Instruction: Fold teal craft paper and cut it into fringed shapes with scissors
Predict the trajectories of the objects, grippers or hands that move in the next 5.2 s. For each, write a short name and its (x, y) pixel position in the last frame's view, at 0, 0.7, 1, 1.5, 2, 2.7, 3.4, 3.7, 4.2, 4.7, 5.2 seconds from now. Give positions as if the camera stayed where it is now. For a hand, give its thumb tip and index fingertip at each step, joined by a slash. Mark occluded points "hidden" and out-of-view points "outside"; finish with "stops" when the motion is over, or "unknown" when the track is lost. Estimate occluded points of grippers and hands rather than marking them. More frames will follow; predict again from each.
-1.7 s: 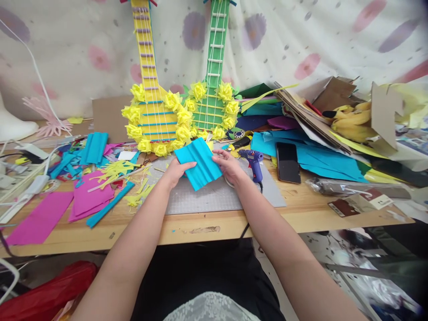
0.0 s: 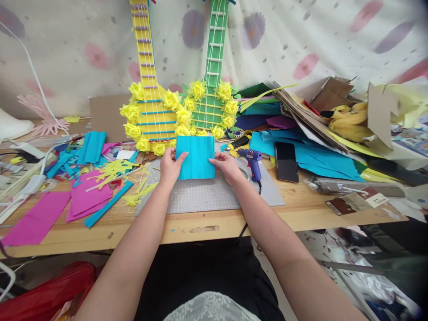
left hand: (187, 153)/(180, 154) (192, 157)/(187, 157) (186, 155)/(182, 154) (189, 156)/(183, 154) (191, 156)/(186, 154) (180, 154)/(181, 162) (182, 150)/(181, 158) (183, 145)/(188, 151) (177, 147)/(174, 161) (178, 145)/(182, 152) (181, 147)/(187, 152)
right hand: (208, 160)/(214, 159) (204, 163)/(210, 161) (206, 161)/(209, 159) (202, 160)/(211, 162) (204, 160)/(210, 162) (207, 158)/(215, 160) (207, 159)/(215, 162) (206, 161)/(213, 163) (206, 160)/(212, 162) (207, 158)/(211, 161) (201, 159)/(204, 162)

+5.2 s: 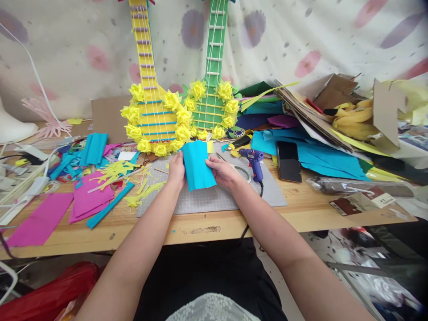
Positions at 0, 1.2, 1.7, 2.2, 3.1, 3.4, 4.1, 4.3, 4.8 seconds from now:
teal craft paper sheet: (198, 165) (206, 166) (195, 166) (196, 159) (200, 162) (194, 159) (200, 156) (201, 156) (196, 153)
left hand: (182, 147)/(188, 153) (198, 146)/(197, 156) (191, 147)/(189, 155) (190, 157)/(190, 151) (200, 161)/(200, 157) (195, 159)/(187, 155) (204, 163)/(202, 165) (203, 167)/(202, 166) (201, 164)/(199, 163)
right hand: (202, 160)/(205, 162) (194, 165)/(192, 171) (195, 171)/(201, 167) (202, 165)/(203, 162) (202, 170)/(202, 164) (200, 166)/(199, 163) (205, 165)/(202, 163) (205, 169)/(204, 167) (201, 171)/(203, 167)

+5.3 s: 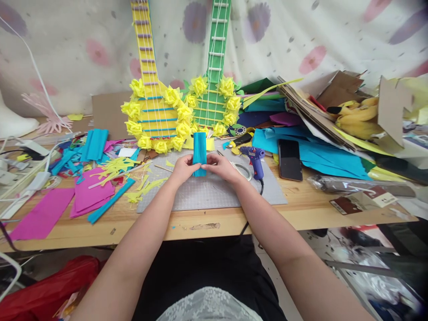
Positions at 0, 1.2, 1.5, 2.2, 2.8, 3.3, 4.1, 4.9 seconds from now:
teal craft paper sheet: (199, 153) (178, 141) (179, 141) (193, 150) (194, 154) (195, 155) (191, 159) (188, 161)
white-handled scissors: (236, 167) (231, 167) (229, 162) (208, 159) (212, 162) (212, 163) (211, 164) (202, 143)
left hand: (204, 165)/(202, 161) (181, 147)/(182, 148) (181, 147)/(182, 148) (192, 155)/(193, 156) (194, 160)/(194, 161) (194, 162)/(194, 162) (191, 160)/(193, 161) (196, 156)/(193, 158)
right hand: (201, 167)/(203, 163) (229, 171)/(237, 164) (231, 166)/(234, 167) (205, 168)/(213, 170) (206, 167)/(219, 173) (206, 170)/(220, 174) (204, 170)/(218, 174) (190, 155)/(201, 149)

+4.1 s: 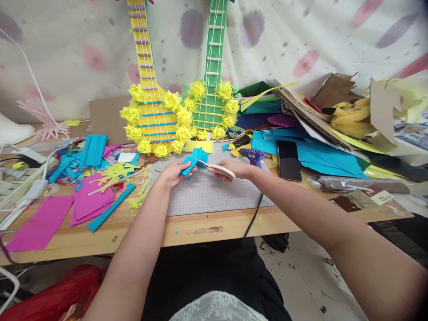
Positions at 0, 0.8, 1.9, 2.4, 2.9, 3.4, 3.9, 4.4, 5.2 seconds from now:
teal craft paper sheet: (192, 162) (189, 164) (190, 156) (175, 149) (183, 152) (183, 153) (183, 154) (182, 155) (185, 157)
white-handled scissors: (214, 168) (205, 146) (209, 147) (211, 167) (208, 164) (209, 164) (209, 165) stops
left hand: (191, 164)/(193, 164) (197, 160)/(194, 161) (192, 153)/(190, 154) (176, 147)/(174, 148) (186, 148)/(182, 150) (187, 150)/(183, 152) (186, 151)/(183, 153) (184, 153)/(182, 155) (192, 156)/(188, 157)
right hand: (205, 173)/(219, 176) (190, 159)/(201, 152) (193, 148)/(205, 150) (201, 176)/(211, 173) (198, 168)/(207, 174) (201, 166)/(207, 174) (199, 169)/(210, 172) (201, 173)/(211, 174) (205, 173)/(215, 175)

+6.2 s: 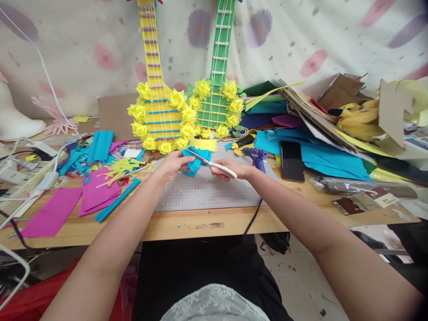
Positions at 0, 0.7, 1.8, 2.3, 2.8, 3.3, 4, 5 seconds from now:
teal craft paper sheet: (191, 159) (192, 161) (192, 151) (197, 148) (198, 149) (196, 148) (188, 144) (188, 148)
white-handled scissors: (213, 165) (214, 165) (207, 153) (216, 140) (215, 144) (216, 144) (210, 159) (212, 161)
left hand: (197, 158)/(194, 158) (199, 161)/(196, 161) (194, 151)/(190, 147) (189, 149)/(192, 145) (202, 150)/(200, 149) (201, 146)/(197, 147) (191, 141)/(189, 141) (193, 144)/(189, 145)
right hand: (209, 170)/(217, 174) (210, 170)/(217, 174) (197, 151)/(196, 152) (201, 148)/(210, 145) (204, 149)/(212, 146) (202, 146)/(212, 147) (202, 161)/(210, 168) (201, 165)/(212, 169)

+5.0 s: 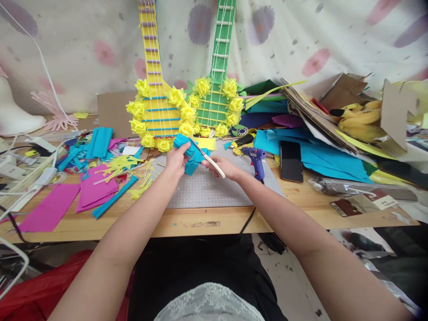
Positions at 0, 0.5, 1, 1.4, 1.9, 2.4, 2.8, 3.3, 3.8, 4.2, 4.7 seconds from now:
teal craft paper sheet: (186, 146) (186, 149) (188, 149) (186, 150) (186, 151) (188, 153) (188, 156) (188, 155) (164, 132) (185, 143) (195, 152)
white-handled scissors: (209, 160) (212, 161) (209, 161) (208, 161) (210, 162) (209, 161) (208, 161) (204, 156) (201, 160) (212, 139) (213, 140)
left hand: (191, 142)/(187, 143) (193, 146)/(189, 147) (194, 150)/(191, 150) (191, 150)/(190, 150) (191, 152)/(190, 150) (194, 153)/(193, 152) (193, 156)/(191, 154) (198, 164)/(196, 161) (164, 127)/(163, 130) (184, 140)/(183, 141) (196, 145)/(193, 146)
right hand: (198, 163)/(209, 168) (203, 169)/(216, 170) (201, 169)/(212, 171) (200, 167)/(212, 170) (201, 169)/(213, 172) (200, 166)/(210, 171) (200, 167)/(211, 171) (196, 159)/(208, 167) (189, 169)/(205, 169) (192, 141)/(203, 146) (198, 151)/(207, 146)

